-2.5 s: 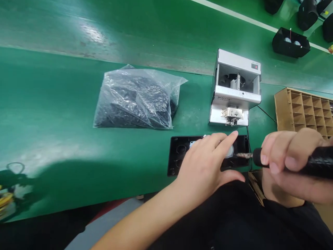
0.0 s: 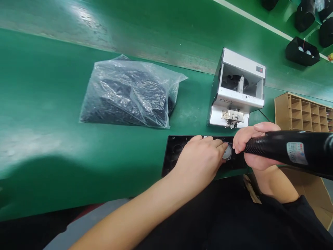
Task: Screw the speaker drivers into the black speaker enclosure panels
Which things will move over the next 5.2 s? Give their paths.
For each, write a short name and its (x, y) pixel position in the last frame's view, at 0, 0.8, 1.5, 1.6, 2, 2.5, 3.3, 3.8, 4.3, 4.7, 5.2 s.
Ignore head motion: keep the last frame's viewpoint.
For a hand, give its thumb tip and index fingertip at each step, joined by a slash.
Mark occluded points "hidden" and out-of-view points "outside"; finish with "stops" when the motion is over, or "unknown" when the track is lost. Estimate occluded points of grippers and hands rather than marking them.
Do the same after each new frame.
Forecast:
black electric screwdriver: (289, 149) (314, 144) (300, 107) (311, 129) (321, 141) (316, 145) (282, 165) (273, 179) (277, 189) (281, 197) (289, 95)
left hand: (221, 157)/(223, 151) (221, 160)/(225, 149) (217, 161)/(217, 152) (221, 159)/(220, 149) (243, 166)/(243, 168) (251, 176)/(241, 143) (218, 156)/(223, 150) (217, 154)/(222, 152) (216, 158)/(222, 155) (216, 158)/(222, 153) (215, 159)/(216, 159)
right hand: (288, 165)/(253, 131) outside/(310, 111) outside/(309, 62) outside outside outside outside/(294, 143) (274, 186)/(284, 161) unknown

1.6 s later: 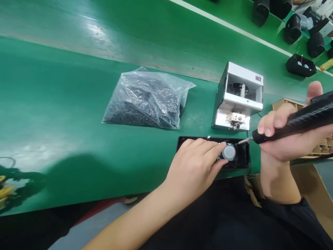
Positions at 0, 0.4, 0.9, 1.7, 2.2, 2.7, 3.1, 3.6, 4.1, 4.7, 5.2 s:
black electric screwdriver: (298, 122) (309, 134) (307, 139) (278, 156) (270, 167) (274, 173) (277, 178) (279, 96) (269, 100) (267, 123) (234, 130)
left hand: (225, 155)/(224, 147) (245, 162)/(244, 165) (252, 170)/(243, 140) (221, 155)/(226, 150) (221, 154)/(225, 152) (219, 157)/(225, 154) (219, 157)/(225, 152) (219, 156)/(220, 157) (213, 157)/(213, 156) (204, 157)/(205, 149) (206, 170)/(204, 148)
right hand: outside/(313, 83) outside/(321, 107) outside (328, 184)/(286, 135) (272, 174)/(278, 150) unknown

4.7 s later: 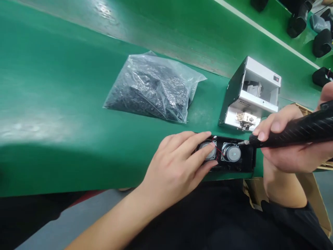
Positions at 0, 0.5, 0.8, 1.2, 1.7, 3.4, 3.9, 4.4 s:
black electric screwdriver: (298, 131) (258, 134) (251, 132) (249, 130) (265, 132) hidden (297, 103) (288, 158)
left hand: (210, 157)/(212, 148) (209, 169)/(209, 146) (209, 169)/(209, 146) (210, 169)/(211, 146) (211, 169)/(211, 145) (208, 165)/(208, 146) stops
right hand: outside (307, 150)/(267, 104) (306, 143)/(259, 102) (291, 139)/(255, 100) (283, 156)/(243, 121) unknown

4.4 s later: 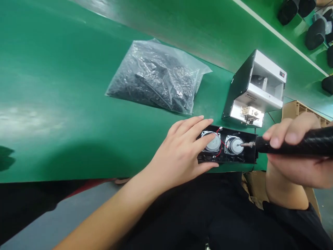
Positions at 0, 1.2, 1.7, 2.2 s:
black electric screwdriver: (299, 143) (267, 158) (266, 164) (265, 172)

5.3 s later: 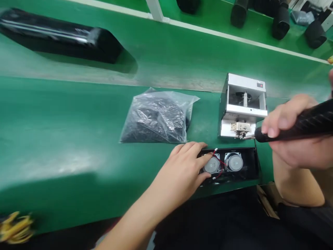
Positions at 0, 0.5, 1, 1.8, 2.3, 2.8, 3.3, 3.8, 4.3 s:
black electric screwdriver: (301, 125) (280, 109) (267, 136) (240, 132) (244, 130) (241, 117) (251, 115) (253, 114) (248, 122)
left hand: (204, 169)/(211, 156) (207, 169)/(213, 157) (207, 170)/(213, 157) (208, 170)/(214, 158) stops

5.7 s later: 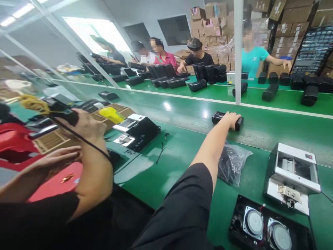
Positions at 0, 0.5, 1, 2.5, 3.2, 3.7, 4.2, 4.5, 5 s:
black electric screwdriver: hidden hidden outside (298, 241) (290, 240) (288, 239) (287, 238) (286, 237) outside
long glossy black speaker housing: (227, 121) (184, 150) (194, 165) stops
left hand: (242, 125)/(241, 119) (196, 140)/(192, 135) unknown

